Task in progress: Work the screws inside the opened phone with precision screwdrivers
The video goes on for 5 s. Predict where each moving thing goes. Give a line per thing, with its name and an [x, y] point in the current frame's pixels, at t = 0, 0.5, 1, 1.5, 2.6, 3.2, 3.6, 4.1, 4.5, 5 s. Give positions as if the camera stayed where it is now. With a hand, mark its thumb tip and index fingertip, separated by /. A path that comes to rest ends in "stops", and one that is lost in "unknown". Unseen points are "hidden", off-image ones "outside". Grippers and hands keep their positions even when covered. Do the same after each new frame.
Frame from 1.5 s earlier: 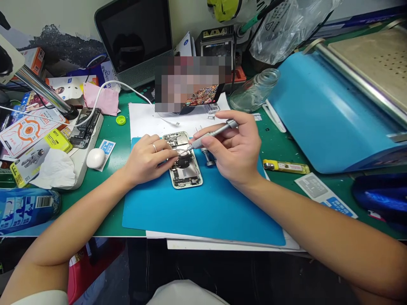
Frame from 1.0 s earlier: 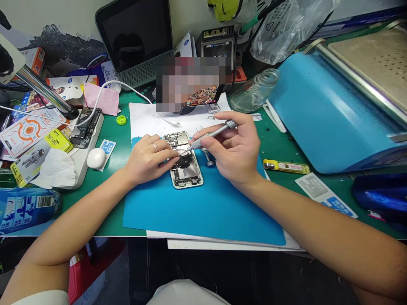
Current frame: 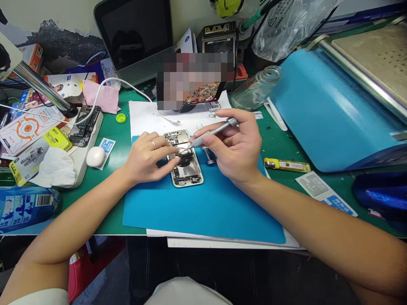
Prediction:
gray precision screwdriver: [211, 133] [201, 163] [194, 170] [187, 179] [184, 178] [184, 178] [183, 179] [181, 180] stops
left hand: [179, 158]/[178, 154] [175, 164]/[165, 166] [181, 171]/[167, 169] [182, 175]/[167, 171] [182, 175]/[165, 171] [181, 175]/[166, 171] stops
right hand: [201, 138]/[213, 116] [189, 174]/[204, 153] [187, 182]/[190, 165] [189, 187]/[188, 172] [191, 181]/[179, 177] [190, 182]/[178, 178] [190, 182]/[176, 178] [185, 183]/[175, 181] [184, 186]/[175, 180] [182, 186]/[174, 178]

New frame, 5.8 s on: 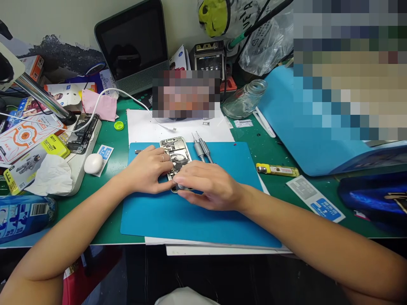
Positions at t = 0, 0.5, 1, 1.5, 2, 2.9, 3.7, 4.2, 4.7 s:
gray precision screwdriver: [179, 186] [182, 185] [180, 185] [180, 185] [177, 187] [180, 186] [180, 187] [181, 186] [187, 184]

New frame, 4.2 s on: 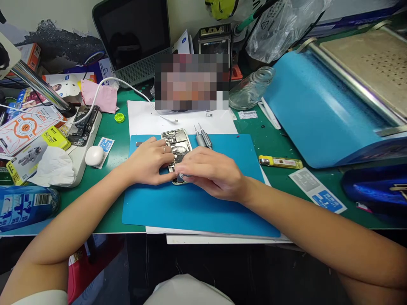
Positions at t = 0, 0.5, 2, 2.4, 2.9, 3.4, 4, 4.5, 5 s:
gray precision screwdriver: [182, 175] [188, 173] [216, 146] [215, 151] [215, 151] [215, 151] [215, 151] [212, 147] [212, 148]
left hand: [179, 173]/[164, 170] [178, 169]/[164, 169] [144, 131]/[139, 145] [140, 130]/[137, 143] [130, 123]/[130, 141] [131, 121]/[132, 141] [133, 122]/[130, 144] [139, 128]/[133, 147] [143, 127]/[137, 147]
right hand: [184, 177]/[173, 171] [184, 179]/[178, 166] [220, 146]/[214, 147] [222, 149]/[213, 148] [180, 165]/[175, 162] [204, 139]/[200, 139] [228, 129]/[222, 134] [209, 144]/[205, 138] [215, 146]/[203, 143]

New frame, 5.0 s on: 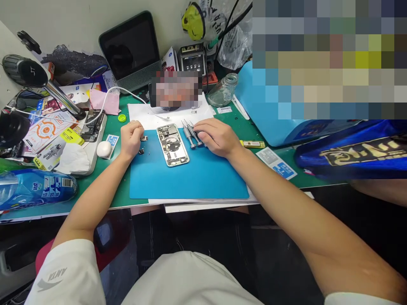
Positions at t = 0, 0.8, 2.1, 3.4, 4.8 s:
gray precision screwdriver: [196, 136] [202, 135] [200, 136] [214, 172] [192, 133]
left hand: [143, 123]/[140, 139] [160, 138]/[162, 139] [158, 139]/[161, 139] [196, 186]/[193, 190] [181, 205]/[174, 168]
right hand: [198, 134]/[191, 133] [207, 129]/[202, 136] [198, 148]/[200, 143] [234, 170]/[220, 152] [184, 146]/[199, 119]

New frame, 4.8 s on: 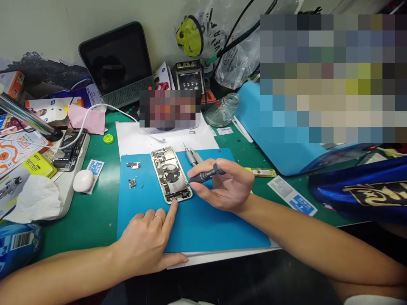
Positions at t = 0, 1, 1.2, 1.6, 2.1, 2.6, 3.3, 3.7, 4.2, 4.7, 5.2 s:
gray precision screwdriver: [205, 176] [196, 180] [197, 179] [197, 178] [188, 185] [183, 186] [183, 191] [180, 195] [181, 196] [184, 192] [183, 192]
right hand: [191, 186]/[223, 166] [186, 187]/[208, 172] [188, 187]/[208, 170] [187, 184]/[207, 167] [180, 191]/[192, 173] [178, 191]/[180, 174] [178, 196]/[185, 184] [181, 197]/[184, 192] [178, 198]/[180, 196] [181, 194]/[182, 188] [184, 194]/[184, 188]

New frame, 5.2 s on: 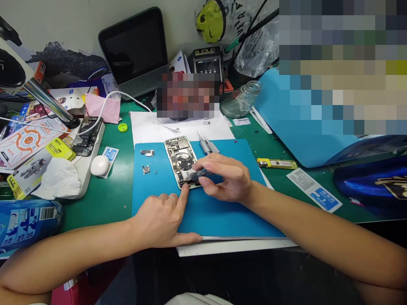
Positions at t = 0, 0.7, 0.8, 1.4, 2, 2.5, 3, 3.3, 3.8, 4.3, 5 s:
gray precision screwdriver: [200, 173] [200, 172] [200, 172] [198, 172] [200, 170] [203, 168] [203, 167] [201, 168] [201, 166] [202, 163] [203, 161]
right hand: [199, 177]/[202, 166] [195, 176]/[202, 165] [198, 176]/[203, 163] [194, 178]/[202, 163] [198, 176]/[202, 160] [196, 174]/[203, 157] [194, 177]/[203, 156] [193, 177]/[199, 156] [193, 174]/[202, 153] [193, 172]/[201, 152] [194, 168]/[206, 149]

